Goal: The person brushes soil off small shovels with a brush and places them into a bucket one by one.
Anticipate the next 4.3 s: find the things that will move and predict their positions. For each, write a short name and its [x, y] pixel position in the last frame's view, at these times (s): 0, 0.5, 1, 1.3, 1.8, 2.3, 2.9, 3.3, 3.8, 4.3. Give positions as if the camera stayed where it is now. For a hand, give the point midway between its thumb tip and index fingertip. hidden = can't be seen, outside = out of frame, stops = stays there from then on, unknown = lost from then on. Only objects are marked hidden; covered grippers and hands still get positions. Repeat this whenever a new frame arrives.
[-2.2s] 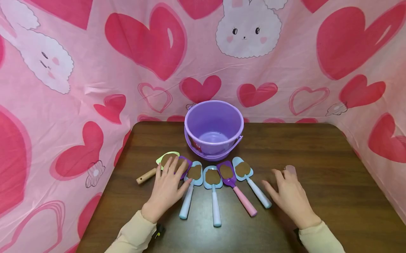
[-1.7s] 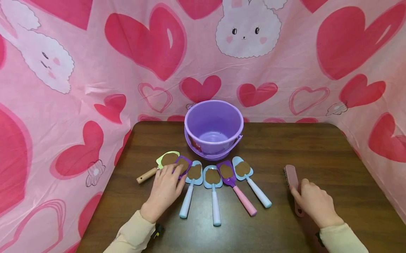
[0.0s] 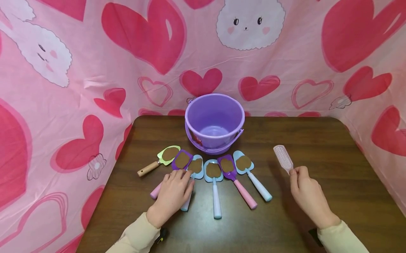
pink cleaning brush: [288, 166] [282, 167] [283, 169] [282, 172] [284, 174] [284, 173] [282, 174] [286, 169] [280, 170] [267, 171]
light blue shovel: [251, 175] [251, 175] [251, 175] [251, 175] [251, 171] [252, 169] [249, 174] [242, 174] [236, 171] [236, 170]
left hand: [193, 179] [213, 184] [247, 185] [257, 187] [260, 185] [264, 184] [254, 180] [244, 183] [236, 178] [234, 177]
right hand: [296, 174] [291, 175] [291, 178] [291, 180] [292, 181] [292, 181] [289, 182] [293, 178] [287, 180] [274, 180]

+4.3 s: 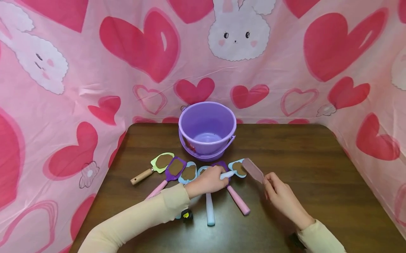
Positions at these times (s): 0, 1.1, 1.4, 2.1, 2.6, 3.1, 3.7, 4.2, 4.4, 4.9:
pink cleaning brush: [258, 175] [252, 174] [253, 173] [251, 172] stops

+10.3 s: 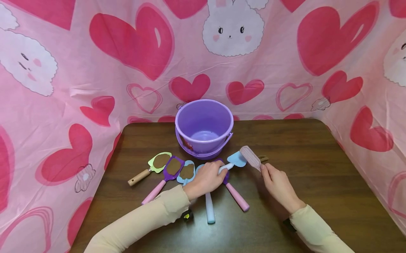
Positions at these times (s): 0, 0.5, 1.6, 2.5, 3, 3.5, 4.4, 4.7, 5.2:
pink cleaning brush: [255, 162] [258, 160] [254, 162] [252, 163] [254, 162] [262, 159] [261, 160] [262, 159] [270, 157]
left hand: [226, 171] [226, 170] [227, 176] [227, 176] [226, 176] [226, 176] [227, 176] [227, 177] [215, 162]
right hand: [264, 173] [267, 172] [262, 172] [261, 173] [263, 172] [269, 170] [269, 171] [270, 170] [277, 168]

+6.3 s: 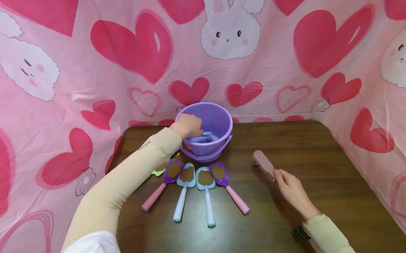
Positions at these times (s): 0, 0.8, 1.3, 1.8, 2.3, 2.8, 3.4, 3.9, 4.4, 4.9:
pink cleaning brush: [268, 167] [268, 168] [267, 169] [264, 169] [264, 169] [261, 170] stops
purple shovel with pink handle: [228, 188] [228, 188] [228, 188] [228, 188] [228, 188] [228, 188] [228, 188] [225, 180] [225, 177] [228, 177]
left hand: [197, 130] [198, 137] [198, 126] [198, 135] [205, 163] [217, 180] [236, 194] [241, 198] [238, 194] [227, 194]

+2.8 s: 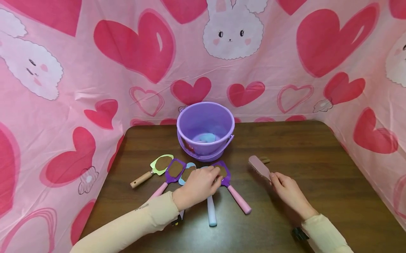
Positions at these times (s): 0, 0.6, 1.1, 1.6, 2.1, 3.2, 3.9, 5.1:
pink cleaning brush: [263, 170] [262, 172] [264, 171] [263, 172] [262, 172] [262, 172] [248, 173] [249, 173]
purple shovel with pink handle: [230, 188] [230, 188] [227, 181] [227, 178] [229, 178] [225, 177] [224, 173] [225, 173]
left hand: [218, 180] [238, 194] [243, 198] [240, 195] [229, 194] [220, 184] [219, 179] [221, 179]
right hand: [273, 182] [272, 182] [273, 182] [272, 182] [272, 183] [271, 183] [257, 184] [258, 182]

